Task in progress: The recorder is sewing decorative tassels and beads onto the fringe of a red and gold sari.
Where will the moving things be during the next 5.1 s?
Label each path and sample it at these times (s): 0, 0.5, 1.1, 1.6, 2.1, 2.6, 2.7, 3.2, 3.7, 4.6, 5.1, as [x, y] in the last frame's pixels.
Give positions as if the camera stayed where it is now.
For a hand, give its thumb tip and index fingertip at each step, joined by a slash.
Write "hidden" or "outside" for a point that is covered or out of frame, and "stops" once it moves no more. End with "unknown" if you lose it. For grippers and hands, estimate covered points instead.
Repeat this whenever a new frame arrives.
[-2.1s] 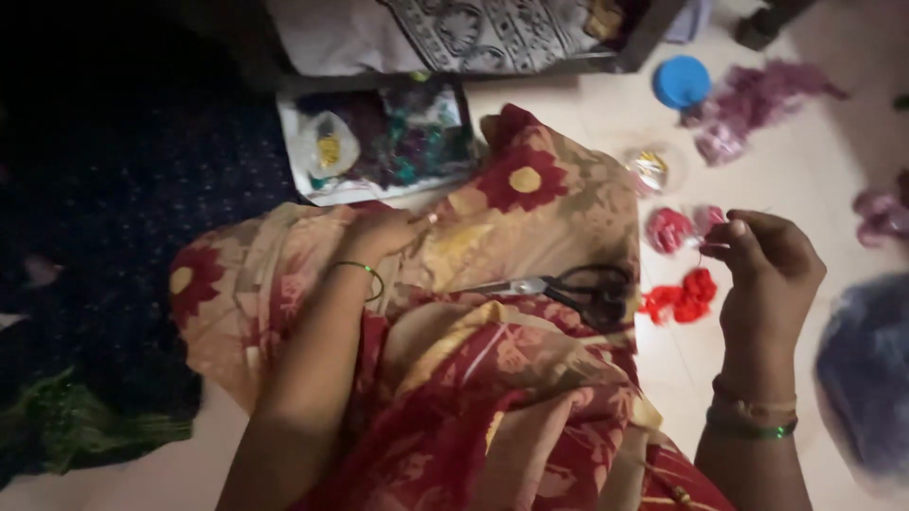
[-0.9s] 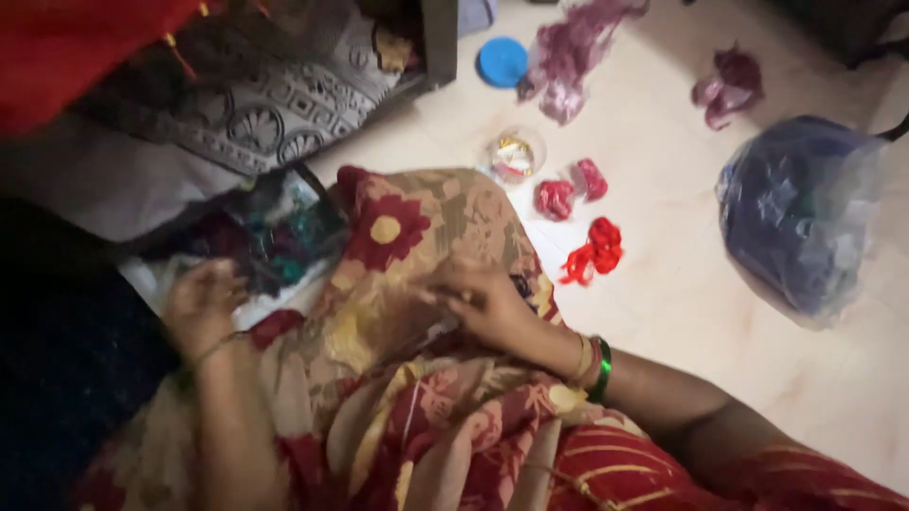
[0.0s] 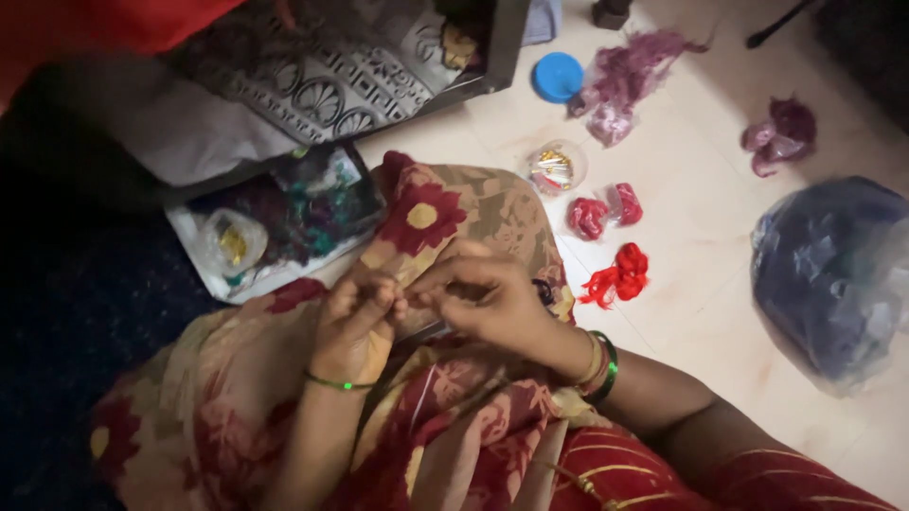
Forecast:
red and gold sari: [85, 28] [85, 28] [85, 28] outside outside outside outside outside outside outside [166, 51]
needle with red thread: [406, 297] [403, 299] [414, 291] [348, 129] [324, 121] [310, 116] [301, 116] [305, 127] [367, 129] [521, 232] [494, 232]
left hand: [383, 294]/[382, 284] [384, 298]/[388, 286] [372, 284]/[387, 253] [278, 97]/[288, 92] [284, 126]/[291, 124] [276, 106]/[295, 92] [277, 105]/[310, 111] [281, 129]/[289, 100] [298, 142]/[314, 123] [327, 136]/[344, 129] [300, 132]/[306, 125]
right hand: [437, 300]/[422, 285] [429, 303]/[416, 291] [438, 289]/[428, 268] [373, 104]/[360, 91] [341, 123]/[334, 108] [321, 123]/[339, 94] [313, 119]/[346, 77] [314, 114]/[310, 88] [383, 136]/[381, 129] [529, 250]/[527, 244] [503, 248]/[498, 244]

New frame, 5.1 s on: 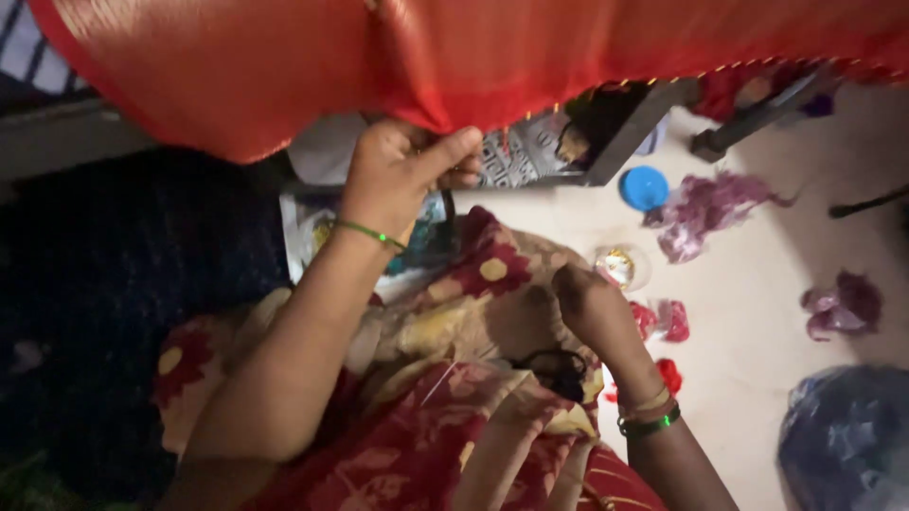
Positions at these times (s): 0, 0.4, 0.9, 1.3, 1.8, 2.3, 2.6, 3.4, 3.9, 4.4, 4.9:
red and gold sari: [440, 57] [415, 57] stops
needle with red thread: [558, 273] [510, 269] [505, 267] [511, 256] [451, 238] [452, 241] [453, 239] [454, 242] [452, 249] [537, 224] [561, 238]
left hand: [460, 137]/[463, 135] [407, 234]/[409, 232] [425, 234]/[426, 234] [405, 232]/[404, 225] [404, 237]/[404, 232] [432, 234]/[430, 200] [434, 235]/[427, 199] [442, 245]/[428, 207] [441, 258]/[432, 207] [533, 437]/[569, 450] [656, 460]/[669, 462]
right hand: [562, 289]/[559, 284] [519, 288]/[519, 269] [509, 281]/[513, 267] [514, 264]/[514, 256] [464, 244]/[456, 234] [468, 255]/[463, 239] [471, 257]/[466, 241] [471, 260]/[467, 245] [471, 270]/[459, 248] [536, 233]/[540, 218] [572, 229]/[566, 222]

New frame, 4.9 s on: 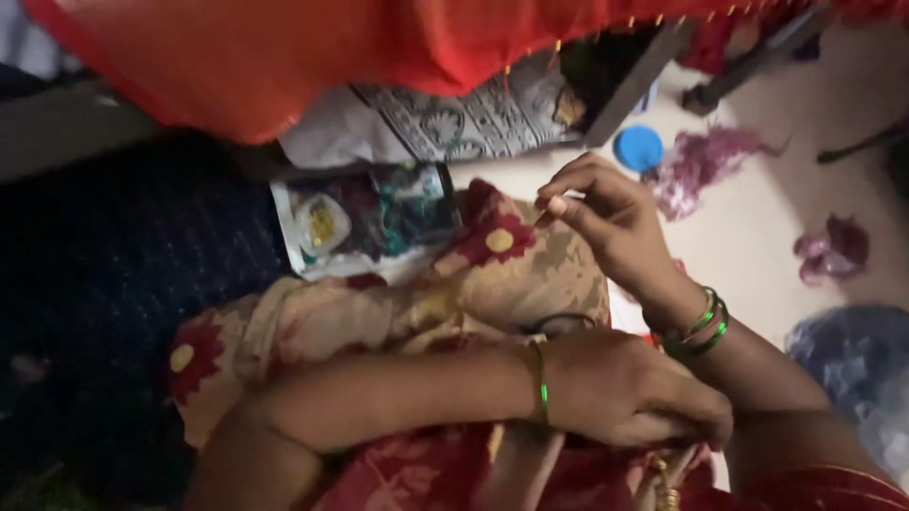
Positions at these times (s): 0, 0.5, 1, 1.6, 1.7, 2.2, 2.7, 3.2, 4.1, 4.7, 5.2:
red and gold sari: [384, 43] outside outside [411, 32] [402, 41] outside outside outside outside stops
needle with red thread: [543, 213] [489, 157] [470, 173] [447, 128] [446, 134] [484, 248] [566, 236] [599, 246] [460, 227] stops
left hand: [656, 435]/[669, 435] [471, 140]/[477, 138] [451, 166]/[452, 158] [447, 136]/[431, 126] [447, 129]/[437, 111] [451, 187]/[460, 182] [457, 145]/[466, 146] [464, 138]/[469, 141] [443, 241]/[438, 240] [445, 244]/[437, 244] [450, 247]/[441, 244]
right hand: [553, 202]/[546, 196] [495, 148]/[489, 135] [480, 177]/[480, 168] [479, 138]/[464, 111] [472, 129]/[463, 114] [495, 253]/[493, 249] [568, 252]/[561, 244] [606, 254]/[603, 252] [498, 226]/[488, 217] stops

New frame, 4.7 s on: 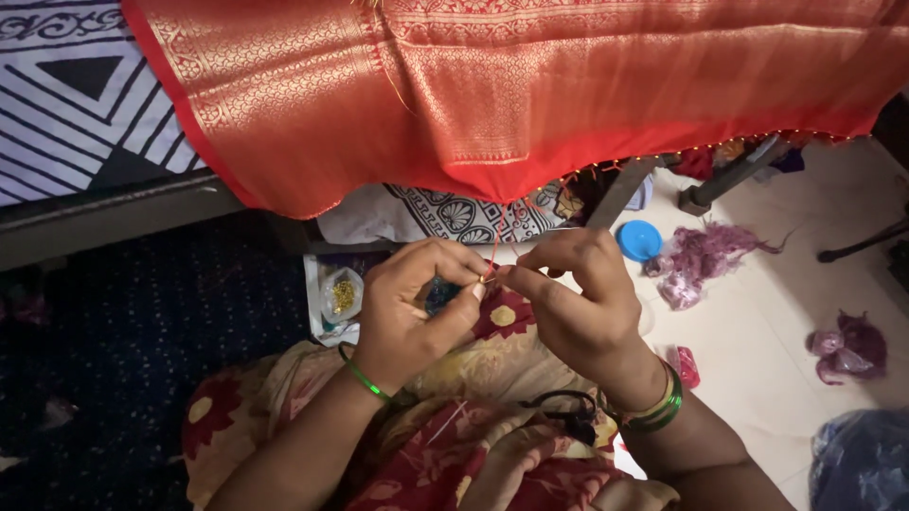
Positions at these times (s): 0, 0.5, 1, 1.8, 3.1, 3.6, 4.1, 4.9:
red and gold sari: [483, 88] [483, 88] [483, 88] [493, 73] [496, 80] [505, 74] stops
needle with red thread: [490, 278] [494, 279] [487, 285] [613, 354] [515, 224] [498, 217] [514, 226] [520, 225]
left hand: [475, 289]/[468, 288] [479, 292]/[472, 288] [491, 296]/[482, 292] [495, 228]/[508, 228] [502, 230]/[509, 213] [491, 229]/[483, 222] [505, 236]/[497, 229] [491, 234]/[485, 232]
right hand: [517, 279]/[511, 270] [517, 281]/[514, 271] [510, 299]/[492, 282] [619, 365]/[615, 352] [538, 241]/[530, 219] [512, 229]/[508, 188] [535, 230]/[525, 213] [545, 221]/[531, 221]

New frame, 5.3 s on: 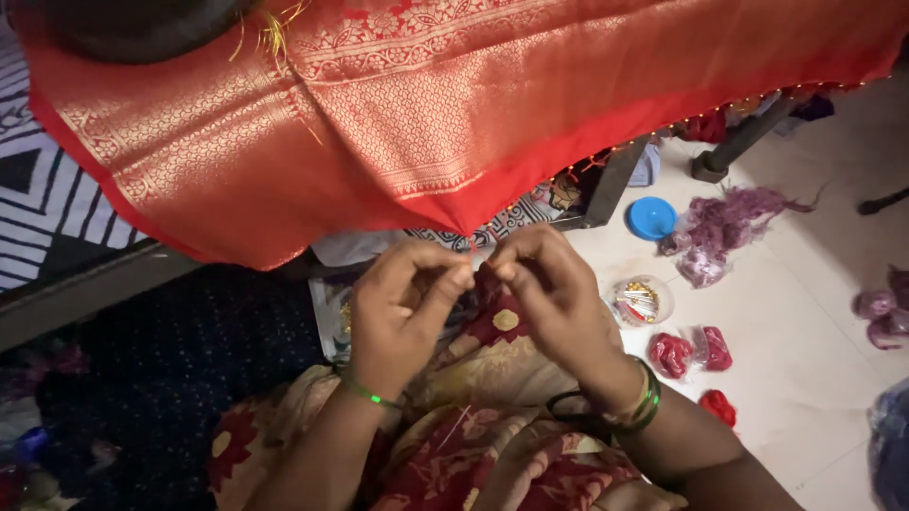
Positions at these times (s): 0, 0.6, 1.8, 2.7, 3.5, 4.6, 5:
red and gold sari: [412, 106] [412, 106] [412, 106] [294, 196] [436, 89] [463, 79] [463, 79]
black-handled scissors: [572, 409] [572, 409] [572, 409] hidden [599, 359] [570, 304] [556, 382]
needle with red thread: [480, 261] [469, 258] [472, 263] [438, 204] [434, 203] [422, 233] [472, 295]
left hand: [460, 266]/[460, 260] [458, 279]/[456, 265] [458, 272]/[455, 268] [432, 205]/[431, 203] [431, 205]/[425, 206] [423, 237]/[414, 244] [474, 295]/[472, 296]
right hand: [502, 266]/[505, 262] [507, 259]/[485, 246] [492, 260]/[489, 257] [558, 386]/[551, 372] [618, 410]/[610, 400] [586, 371]/[608, 355] [605, 424]/[592, 396]

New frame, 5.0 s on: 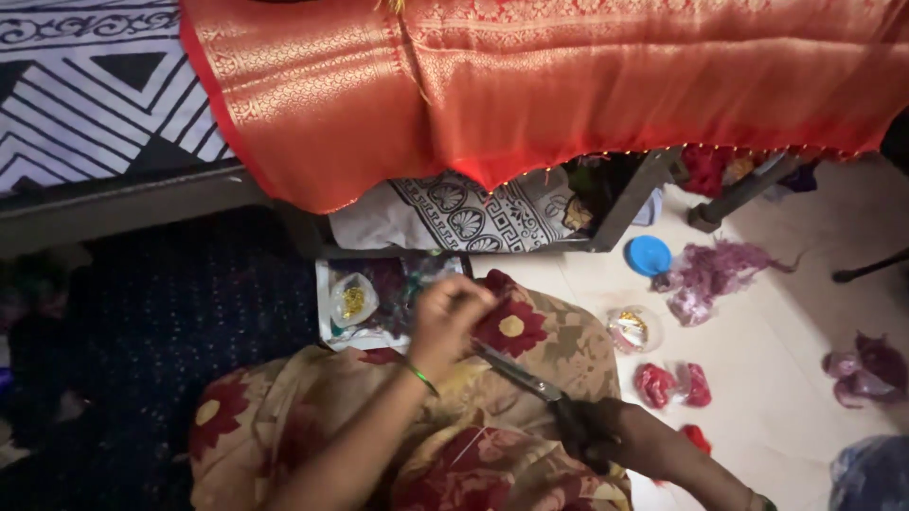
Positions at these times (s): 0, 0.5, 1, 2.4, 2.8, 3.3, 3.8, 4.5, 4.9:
black-handled scissors: [551, 395] [544, 376] stops
needle with red thread: [487, 298] [479, 278] [608, 314] [635, 306] [635, 310] [525, 318] [478, 318] [490, 308] [496, 291]
left hand: [488, 298]/[486, 299] [478, 281]/[478, 278] [357, 210]/[358, 200] [349, 281]/[348, 285] [345, 285]/[342, 293] [423, 302]/[420, 287] [459, 321]/[458, 306] [475, 318]/[476, 305] [432, 227]/[427, 198]
right hand: [595, 440]/[584, 412] [544, 389]/[534, 389] [621, 323]/[617, 317] [649, 294]/[659, 290] [644, 300]/[655, 292] [535, 322]/[532, 311] [499, 342]/[497, 322] [503, 331]/[501, 312] [505, 291]/[501, 284]

